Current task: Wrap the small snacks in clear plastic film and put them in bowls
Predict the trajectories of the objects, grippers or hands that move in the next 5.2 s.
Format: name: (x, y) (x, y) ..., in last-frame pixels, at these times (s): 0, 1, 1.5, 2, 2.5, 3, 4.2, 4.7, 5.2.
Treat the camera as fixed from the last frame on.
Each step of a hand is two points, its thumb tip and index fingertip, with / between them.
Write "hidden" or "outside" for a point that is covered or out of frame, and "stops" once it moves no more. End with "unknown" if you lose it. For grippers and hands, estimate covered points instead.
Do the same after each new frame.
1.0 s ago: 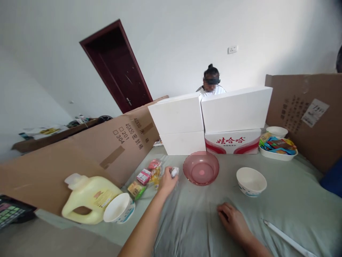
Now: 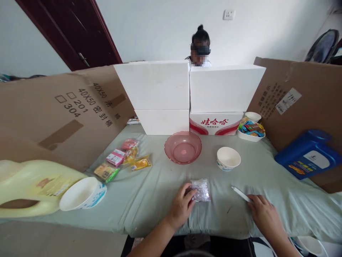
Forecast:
red and white snack packet: (200, 191) (198, 192) (197, 192) (201, 193) (197, 193) (200, 194) (181, 147) stops
clear plastic film: (201, 187) (209, 188) (181, 189) (191, 186) (199, 183) (202, 182) (187, 200) (194, 202) (196, 196)
white utility knife: (246, 197) (257, 213) (259, 210) stops
left hand: (192, 199)/(197, 190) (210, 210)/(216, 198) (164, 192)/(165, 190) (193, 208)/(198, 195) (181, 177)/(182, 177) (197, 192)/(199, 185) (182, 153)/(177, 146) (179, 213)/(179, 190) (175, 196)/(176, 196)
right hand: (249, 200)/(246, 197) (235, 204)/(230, 197) (212, 203)/(209, 198) (212, 201)/(206, 192) (218, 182)/(216, 180) (215, 181)/(207, 177) (211, 188)/(207, 182) (210, 225)/(205, 206) (220, 195)/(217, 195)

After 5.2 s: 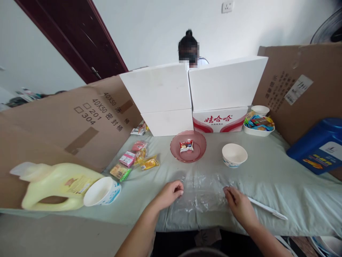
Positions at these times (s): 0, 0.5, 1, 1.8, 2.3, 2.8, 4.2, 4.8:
left hand: (182, 193)/(182, 193) (184, 179)/(183, 176) (195, 205)/(192, 185) (181, 197)/(182, 201) (183, 190)/(184, 192) (209, 207)/(207, 188) (194, 185)/(193, 180) (195, 188)/(201, 183)
right hand: (226, 192)/(223, 192) (227, 183)/(228, 175) (218, 191)/(220, 176) (234, 199)/(231, 200) (233, 186)/(232, 187) (214, 200)/(210, 185) (209, 197)/(207, 184) (210, 210)/(204, 201)

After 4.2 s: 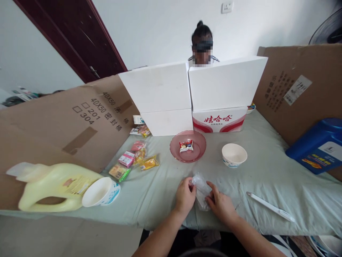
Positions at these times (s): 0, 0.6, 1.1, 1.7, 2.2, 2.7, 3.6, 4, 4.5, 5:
clear plastic film: (201, 190) (202, 192) (202, 197) (202, 190) (204, 193) (217, 165) hidden hidden hidden hidden
yellow snack packet: (150, 163) (150, 163) (150, 163) (150, 163) (150, 163) (150, 163) (153, 162) (207, 197) (209, 206) (209, 203)
clear plastic film: (151, 161) (151, 161) (151, 161) (151, 161) (151, 161) (151, 161) (153, 159) (208, 192) (208, 201) (205, 200)
white utility knife: (270, 206) (270, 206) (270, 206) (270, 206) (270, 206) (270, 206) (270, 206) (261, 201) (256, 199) (250, 198)
left hand: (194, 186)/(193, 180) (195, 188)/(201, 183) (200, 201)/(207, 190) (196, 195)/(203, 190) (200, 194)/(200, 191) (195, 192)/(198, 184) (151, 164)/(152, 157) (205, 197)/(207, 192) (210, 220)/(215, 216) (195, 198)/(189, 190)
right hand: (209, 197)/(207, 184) (210, 210)/(204, 201) (204, 200)/(203, 200) (203, 186)/(205, 184) (208, 187)/(205, 185) (222, 169)/(217, 168) (246, 183)/(245, 180) (263, 203)/(257, 197) (221, 206)/(211, 200) (255, 199)/(249, 194)

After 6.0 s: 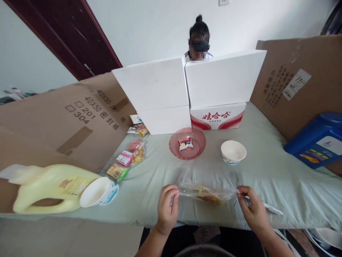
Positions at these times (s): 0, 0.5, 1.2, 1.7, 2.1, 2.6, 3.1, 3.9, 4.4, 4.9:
yellow snack packet: (207, 196) (208, 196) (188, 154) (185, 151) stops
clear plastic film: (206, 188) (195, 190) (196, 200) (206, 197) (201, 193) (202, 199) (200, 192) (204, 191) stops
left hand: (175, 195)/(179, 193) (196, 207)/(204, 204) (183, 159)/(183, 152) (199, 211)/(203, 193) (182, 227)/(185, 215) (178, 200)/(179, 204) (177, 175)/(177, 174) (199, 199)/(199, 180) (179, 211)/(185, 203) (175, 204)/(180, 206)
right hand: (240, 194)/(238, 192) (217, 219)/(209, 220) (217, 212)/(217, 189) (217, 211)/(217, 187) (235, 226)/(223, 212) (231, 207)/(226, 211) (226, 190)/(225, 180) (210, 199)/(210, 180) (225, 211)/(223, 199) (232, 218)/(227, 211)

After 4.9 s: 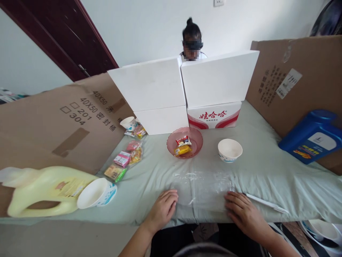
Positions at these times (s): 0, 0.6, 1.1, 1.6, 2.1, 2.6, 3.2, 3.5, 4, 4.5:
clear plastic film: (202, 189) (199, 188) (199, 190) (203, 191) (206, 198) (194, 185) (197, 184) (198, 185) (198, 190) (198, 187)
left hand: (174, 202)/(178, 204) (174, 185)/(175, 184) (200, 200)/(198, 182) (205, 208)/(207, 196) (219, 224)/(222, 224) (188, 184)/(187, 181) (196, 194)/(198, 185) (194, 193)/(199, 187) (193, 196)/(195, 197) (193, 187)/(193, 182)
right hand: (230, 213)/(225, 207) (221, 179)/(221, 181) (205, 201)/(201, 183) (224, 194)/(222, 192) (231, 204)/(217, 197) (203, 193)/(204, 175) (199, 199)/(196, 191) (200, 204)/(199, 207) (205, 199)/(201, 191) (205, 186)/(202, 180)

